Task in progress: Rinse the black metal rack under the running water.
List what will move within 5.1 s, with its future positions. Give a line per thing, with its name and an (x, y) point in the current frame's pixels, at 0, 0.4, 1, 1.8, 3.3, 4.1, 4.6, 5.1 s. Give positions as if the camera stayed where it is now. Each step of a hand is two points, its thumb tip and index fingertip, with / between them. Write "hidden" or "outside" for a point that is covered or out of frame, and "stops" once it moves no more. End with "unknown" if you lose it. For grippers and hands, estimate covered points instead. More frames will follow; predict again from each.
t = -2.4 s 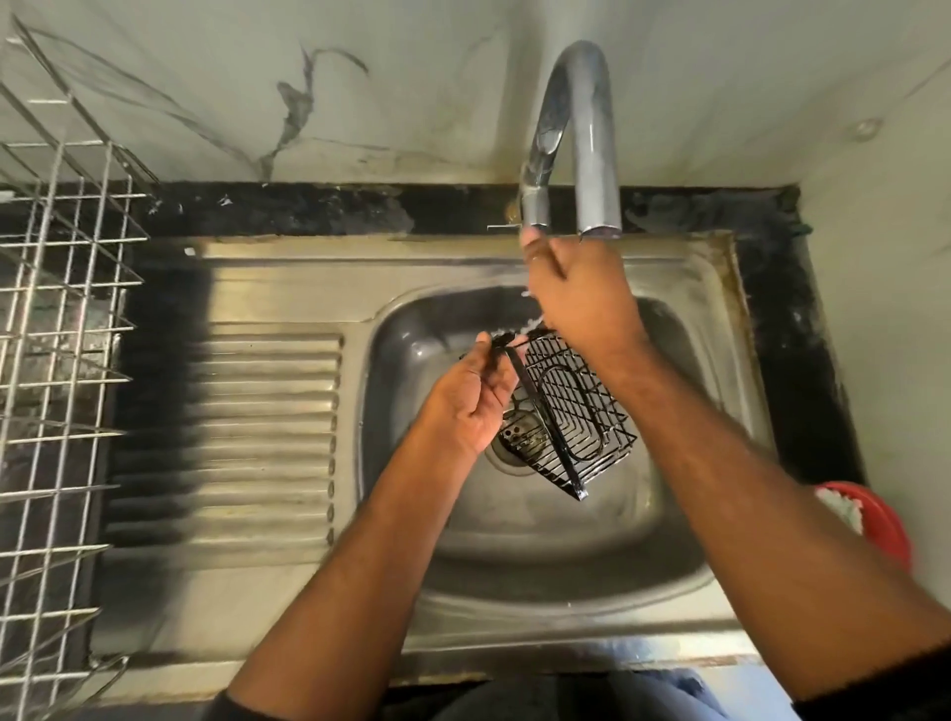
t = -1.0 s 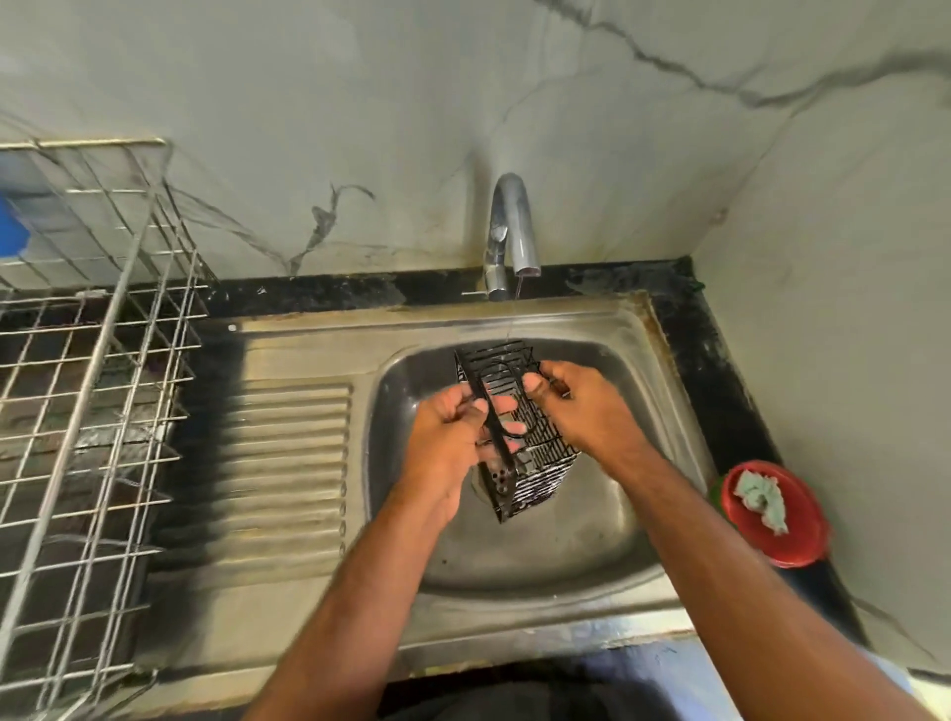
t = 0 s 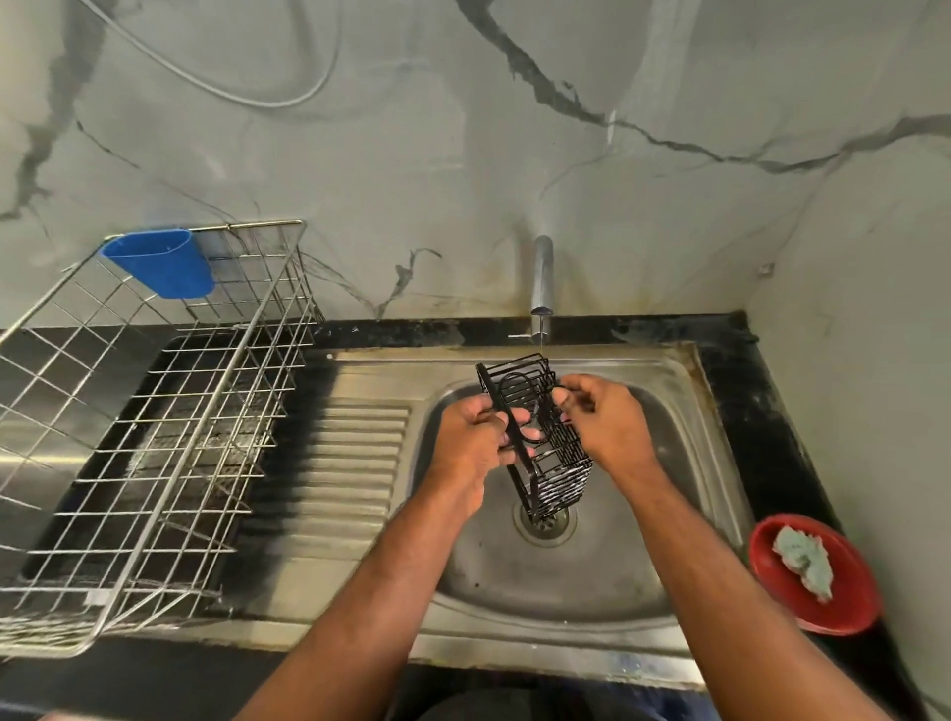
black wire basket rack: (535, 436) (526, 423) (521, 425) (541, 425) (542, 413) (539, 413) (542, 412) (553, 412)
left hand: (505, 417)/(521, 405) (500, 415)/(514, 398) (493, 410)/(508, 395) (504, 403)/(520, 389) (509, 395)/(524, 369) (503, 397)/(514, 372) (504, 395)/(515, 374) (521, 399)/(529, 372)
right hand: (555, 393)/(559, 381) (555, 391)/(561, 378) (550, 387)/(554, 374) (565, 381)/(571, 375) (570, 397)/(575, 389) (568, 400)/(574, 386) (572, 397)/(581, 382) (583, 398)/(593, 385)

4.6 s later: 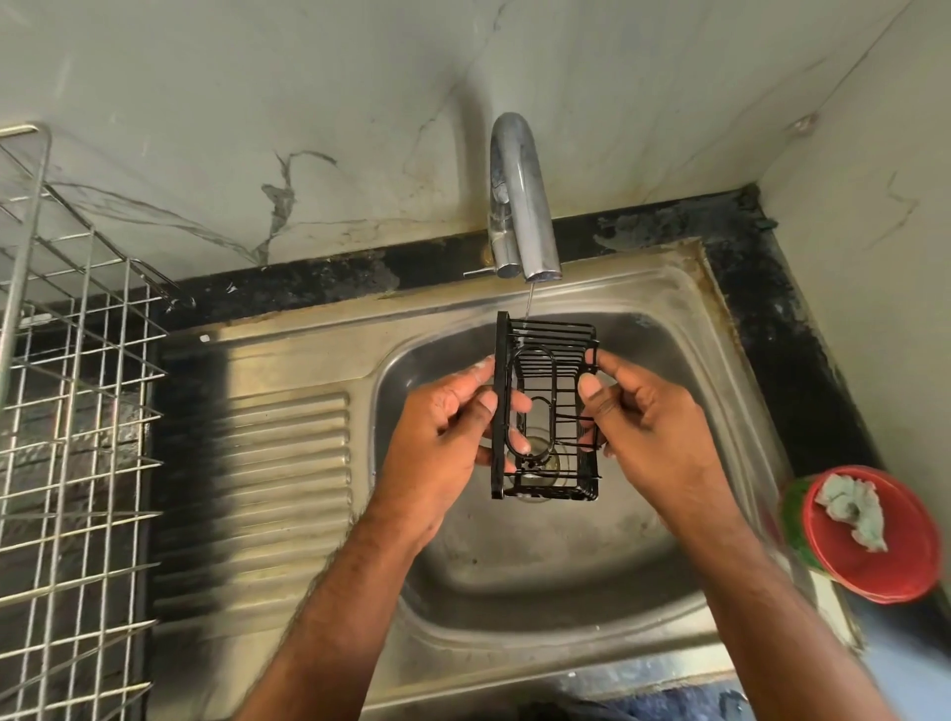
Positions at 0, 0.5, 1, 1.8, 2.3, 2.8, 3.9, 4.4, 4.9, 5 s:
black wire basket rack: (545, 407) (561, 406) (541, 402) (546, 412) (560, 432) (560, 414) (599, 415) (587, 396) (601, 393) (608, 401)
left hand: (488, 396)/(497, 355) (516, 400)/(516, 350) (500, 400)/(501, 352) (502, 408)/(503, 358) (511, 432)/(508, 379) (524, 431)/(527, 401) (589, 434)/(609, 390) (472, 407)/(492, 410) (514, 369)/(513, 373) (520, 373)/(517, 373)
right hand: (586, 381)/(588, 347) (605, 383)/(604, 348) (578, 372)/(580, 339) (579, 366)/(570, 335) (597, 361)/(554, 345) (589, 339)/(565, 341) (662, 398)/(689, 336) (687, 374)/(697, 324) (719, 316)/(685, 288) (733, 323)/(690, 283)

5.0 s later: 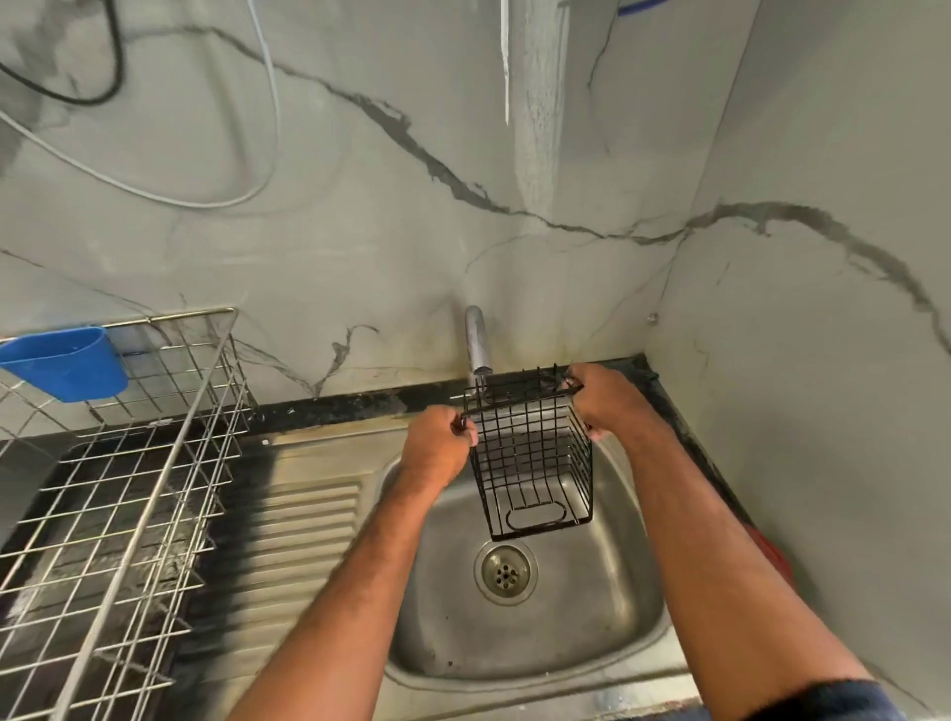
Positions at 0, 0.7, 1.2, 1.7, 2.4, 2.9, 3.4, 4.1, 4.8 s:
black wire basket rack: (529, 450) (515, 464) (498, 466) (494, 462) (499, 452) (496, 463) (487, 450) (491, 461) (478, 462)
left hand: (475, 432)/(473, 432) (466, 445)/(454, 459) (446, 444)/(445, 445) (444, 451)/(439, 449) (452, 444)/(447, 441) (448, 452)/(444, 446) (437, 442)/(436, 437) (446, 454)/(439, 455) (446, 464)/(433, 465)
right hand: (589, 398)/(568, 382) (589, 432)/(581, 398) (566, 427)/(567, 397) (554, 422)/(544, 379) (562, 419)/(553, 380) (557, 432)/(552, 393) (545, 417)/(533, 377) (551, 411)/(535, 375) (541, 413)/(524, 378)

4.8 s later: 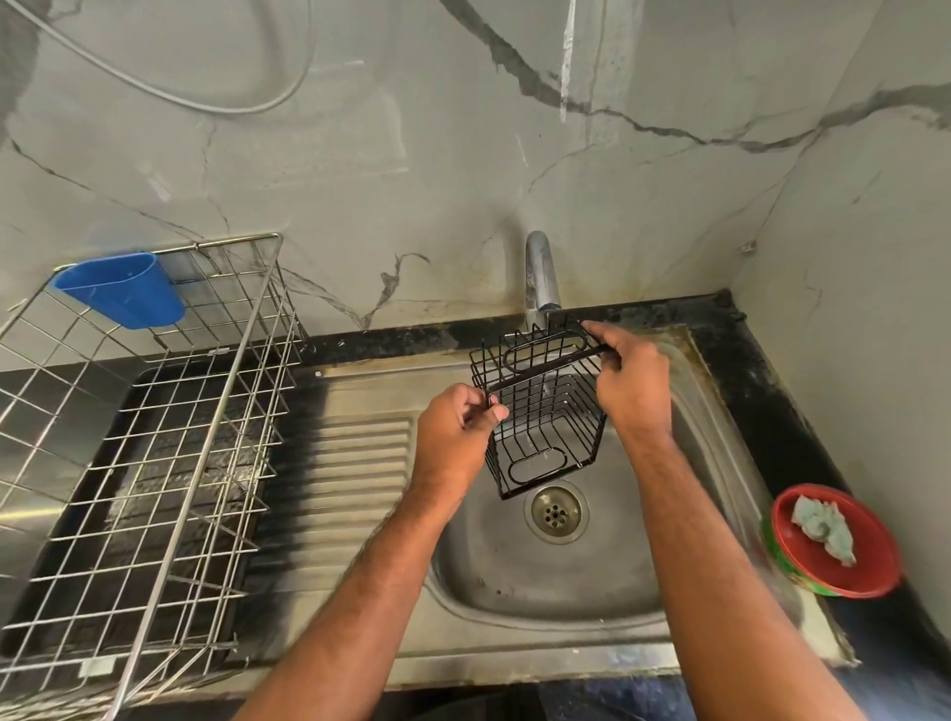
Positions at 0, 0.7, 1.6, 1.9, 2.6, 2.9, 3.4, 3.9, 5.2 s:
black wire basket rack: (539, 409) (531, 412) (526, 411) (525, 411) (523, 411) (526, 408) (523, 408) (516, 399) (505, 391)
left hand: (505, 410)/(491, 410) (512, 431)/(500, 424) (511, 439)/(496, 427) (512, 440)/(496, 429) (518, 455)/(501, 444) (521, 454)/(505, 445) (511, 443)/(498, 436) (479, 408)/(480, 441) (511, 444)/(515, 434)
right hand: (613, 358)/(595, 317) (600, 355)/(579, 317) (594, 356)/(577, 318) (595, 356)/(576, 316) (596, 358)/(574, 318) (601, 353)/(581, 311) (597, 359)/(575, 318) (583, 355)/(563, 321) (539, 326)/(529, 313)

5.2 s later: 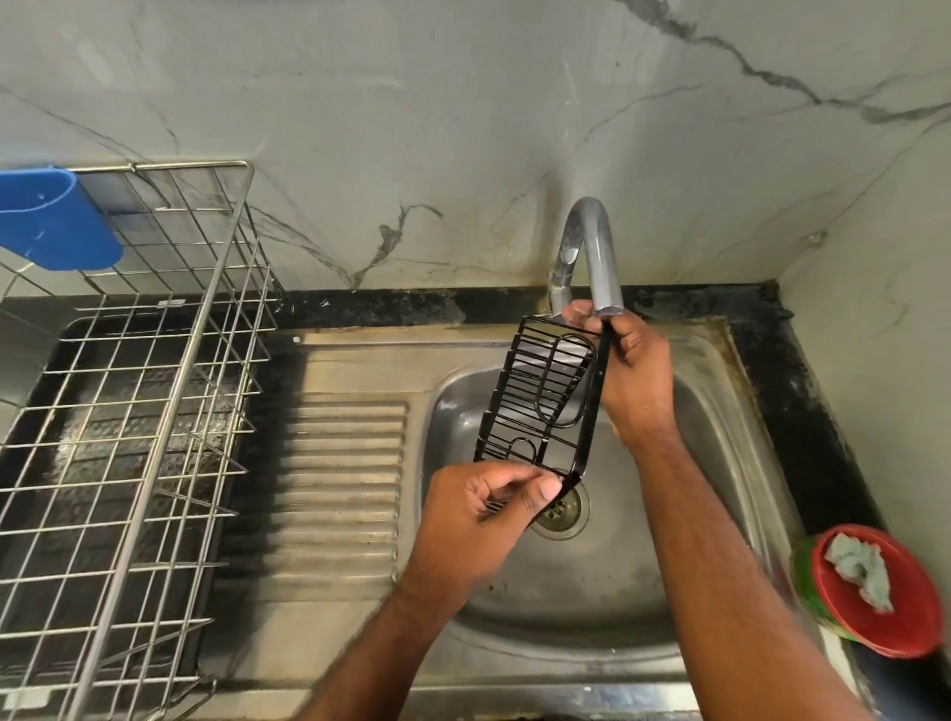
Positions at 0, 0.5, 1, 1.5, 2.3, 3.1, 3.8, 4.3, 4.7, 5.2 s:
black wire basket rack: (542, 409) (539, 410) (525, 409) (537, 423) (537, 410) (538, 406) (548, 431) (556, 466) (579, 470) (579, 492)
left hand: (551, 483)/(555, 470) (543, 489)/(541, 457) (573, 466)/(564, 474) (602, 457)/(599, 468) (605, 462)/(599, 453) (604, 466)/(596, 457) (485, 410)/(490, 414) (465, 351)/(477, 365) (497, 375)/(501, 396) (487, 404)/(493, 402)
right hand: (584, 325)/(579, 311) (587, 327)/(579, 312) (597, 340)/(587, 319) (596, 350)/(577, 309) (587, 334)/(577, 316) (593, 323)/(577, 308) (611, 338)/(606, 335) (591, 391)/(607, 353) (630, 417)/(633, 378) (633, 436)/(639, 394)

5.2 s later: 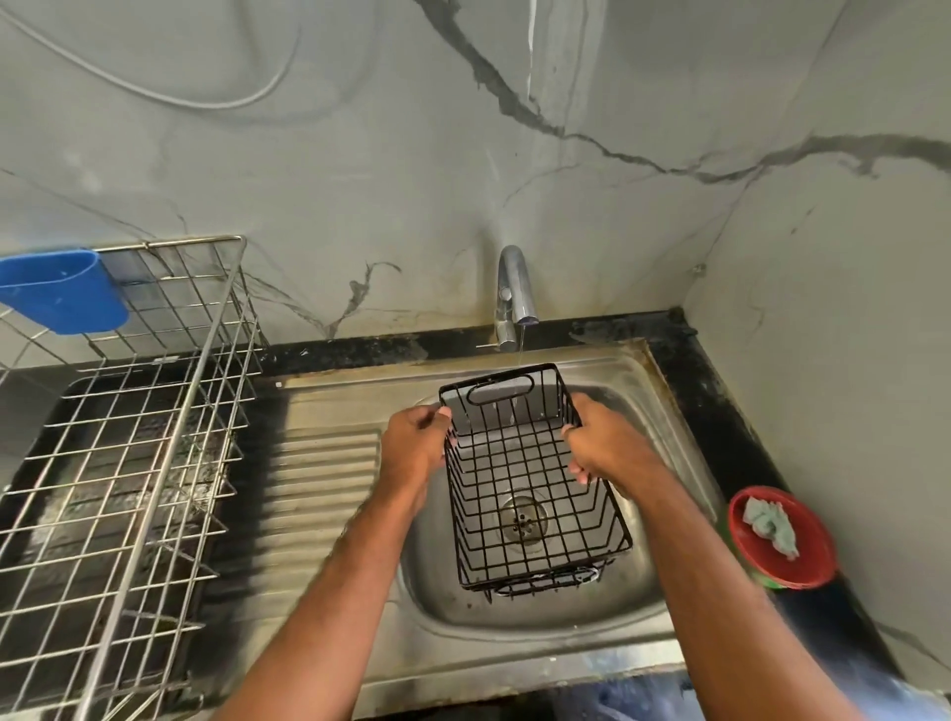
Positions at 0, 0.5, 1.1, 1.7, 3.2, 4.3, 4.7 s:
black wire basket rack: (528, 479) (530, 470) (565, 458) (593, 439) (567, 390) (567, 377) (574, 375)
left hand: (444, 410)/(450, 410) (456, 427)/(447, 410) (492, 437)/(492, 425) (523, 426)/(527, 410) (506, 382)/(517, 364) (507, 359)/(517, 342) (511, 361)/(524, 343)
right hand: (564, 424)/(568, 393) (569, 409)/(577, 371) (590, 395)/(589, 344) (597, 391)/(596, 342) (607, 407)/(616, 384) (585, 413)/(600, 396) (597, 400)/(611, 396)

